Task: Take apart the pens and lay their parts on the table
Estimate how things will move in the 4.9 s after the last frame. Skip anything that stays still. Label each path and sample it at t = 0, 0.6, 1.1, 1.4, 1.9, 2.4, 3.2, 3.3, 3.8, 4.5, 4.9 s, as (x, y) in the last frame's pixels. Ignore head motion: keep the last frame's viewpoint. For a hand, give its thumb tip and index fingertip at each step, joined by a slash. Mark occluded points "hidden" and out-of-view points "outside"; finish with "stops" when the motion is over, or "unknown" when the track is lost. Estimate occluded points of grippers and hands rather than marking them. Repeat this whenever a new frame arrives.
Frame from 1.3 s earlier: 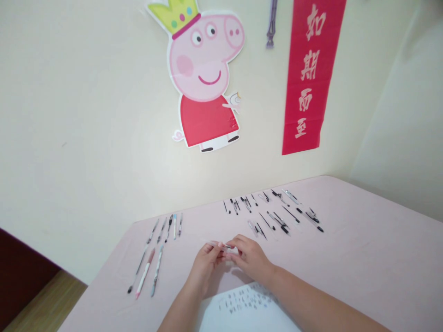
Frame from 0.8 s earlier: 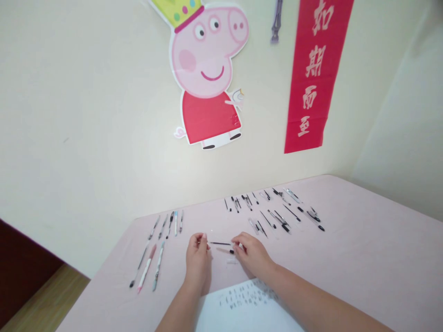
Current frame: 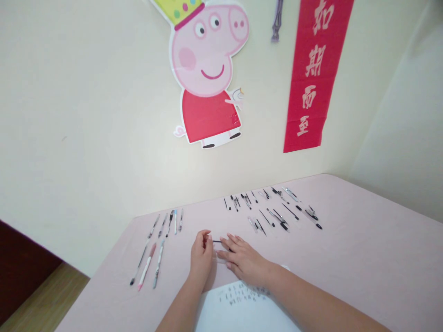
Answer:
black ink refill: (218, 242) (230, 225) (235, 224) (236, 227) (231, 221) (231, 220) hidden hidden hidden hidden (242, 224)
right hand: (229, 265)/(217, 253) (238, 243)/(228, 232) (244, 251)/(235, 231) (246, 249)/(236, 232) (241, 244)/(228, 229) (237, 237)/(227, 225) (238, 229)/(233, 222) (238, 229)/(234, 223) (241, 227)/(237, 222) (241, 227)/(240, 228) (227, 237)/(228, 224)

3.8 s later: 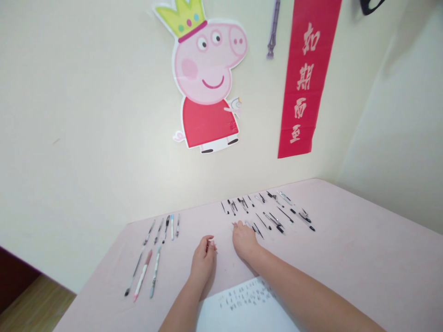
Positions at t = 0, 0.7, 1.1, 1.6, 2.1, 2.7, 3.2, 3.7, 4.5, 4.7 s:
clear gray pen (barrel): (178, 226) (178, 226) (178, 226) (178, 226) (178, 226) (182, 218) (194, 225) (222, 232) (221, 244) (222, 244)
left hand: (213, 241)/(214, 238) (214, 241)/(215, 238) (215, 242)/(216, 239) (213, 243)/(214, 241) (202, 237)/(203, 234) (187, 226)/(186, 227) (191, 236)/(193, 234) (217, 248)/(214, 244) (216, 250)/(215, 250) (216, 250)/(216, 253)
right hand: (239, 231)/(235, 226) (239, 231)/(239, 232) (226, 241)/(227, 228) (223, 262)/(217, 250) (225, 262)/(221, 261) (224, 260)/(221, 260) (225, 260)/(221, 261) (224, 246)/(223, 251) (231, 232)/(232, 243) (230, 232)/(233, 246)

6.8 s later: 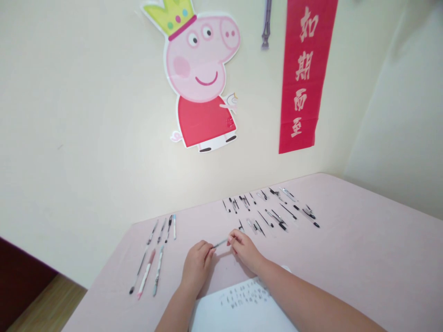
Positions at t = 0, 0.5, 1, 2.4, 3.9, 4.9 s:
clear gray pen (barrel): (220, 243) (221, 245) (219, 243) (219, 242) (209, 245) (205, 244)
clear pen tube: hidden hidden hidden hidden (234, 232) (225, 245)
left hand: (214, 249)/(216, 252) (214, 250)/(216, 250) (212, 249)/(214, 249) (212, 248)/(214, 248) (210, 247)/(214, 244) (206, 246)/(209, 243)
right hand: (228, 237)/(229, 244) (227, 236)/(234, 249) (227, 236)/(229, 245) (227, 233)/(230, 244) (236, 227)/(235, 231) (231, 248)/(228, 246)

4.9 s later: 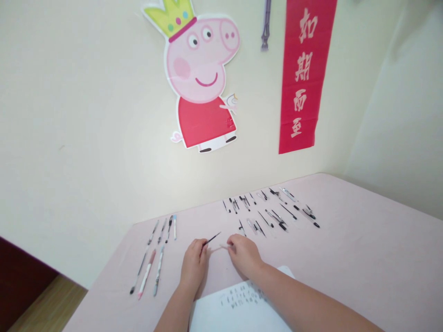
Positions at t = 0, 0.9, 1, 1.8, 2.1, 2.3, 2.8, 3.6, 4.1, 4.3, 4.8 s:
black ink refill: (213, 238) (218, 242) (218, 242) (211, 239) (212, 238) (212, 238) (218, 245) (224, 240) (219, 251) stops
left hand: (206, 246)/(209, 244) (211, 249)/(215, 248) (211, 249)/(215, 247) (205, 247)/(208, 243) (205, 247)/(208, 243) (206, 246)/(209, 243) (208, 251)/(214, 246) (197, 248)/(200, 243) (203, 247)/(208, 243) (207, 249)/(214, 244) (208, 248)/(208, 234)
right hand: (231, 248)/(228, 246) (229, 239)/(226, 240) (230, 237)/(227, 239) (224, 257)/(220, 260) (225, 259)/(221, 260) (225, 255)/(220, 252) (225, 247)/(221, 244) (231, 241)/(228, 243) (226, 252)/(222, 249) (222, 253)/(218, 245) (220, 243)/(223, 246)

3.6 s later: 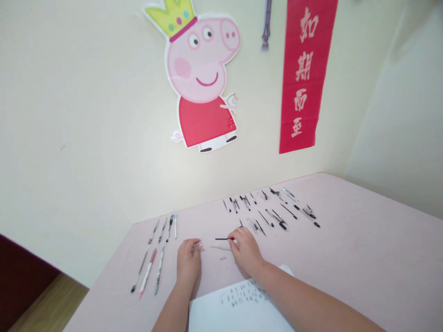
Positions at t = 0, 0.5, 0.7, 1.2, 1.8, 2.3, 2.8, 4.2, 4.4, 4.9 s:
clear gray pen (barrel): (198, 245) (206, 244) (213, 242) (213, 242) (216, 244) (214, 241) (213, 242) (219, 257) (220, 262) (220, 261)
black ink refill: (224, 239) (219, 250) stops
left hand: (197, 247)/(200, 242) (203, 246)/(208, 242) (207, 248)/(214, 244) (208, 247)/(208, 233) (209, 243)/(210, 237) (203, 240)/(204, 239) (205, 242)/(205, 238) (221, 259)/(219, 256) (218, 264)/(216, 261) (216, 265)/(219, 262)
right hand: (231, 240)/(228, 242) (226, 251)/(222, 248) (222, 252)/(218, 244) (220, 242)/(223, 245) (221, 242)/(222, 246) (224, 239)/(225, 240) (228, 251)/(224, 253) (229, 245)/(223, 244) (229, 246)/(226, 247) (229, 248)/(226, 249)

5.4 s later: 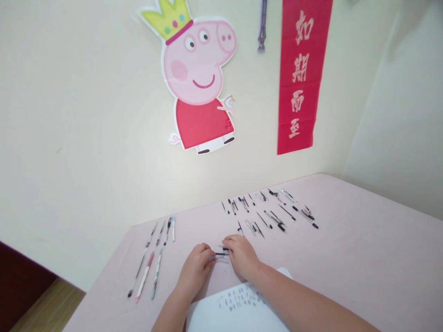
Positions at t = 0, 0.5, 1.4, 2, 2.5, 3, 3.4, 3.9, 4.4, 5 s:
clear gray pen (barrel): (219, 258) (218, 257) (211, 252) hidden hidden hidden hidden hidden (212, 213) (212, 213)
black ink refill: (221, 254) (219, 255) (214, 253) hidden hidden hidden hidden hidden (214, 214) (214, 214)
left hand: (212, 261)/(218, 260) (209, 258)/(217, 258) (204, 255)/(211, 249) (201, 252)/(207, 248) (202, 254)/(207, 251) (202, 254)/(206, 255) (202, 254)/(206, 255) (202, 254)/(206, 255) (203, 253)/(206, 255) (201, 251)/(205, 250)
right hand: (231, 249)/(220, 246) (225, 254)/(217, 255) (218, 266)/(205, 257) (214, 267)/(210, 250) (210, 243)/(211, 230) (205, 222)/(210, 212) (205, 220)/(210, 210) (205, 217)/(210, 207) (206, 253)/(206, 238) (217, 292)/(210, 271)

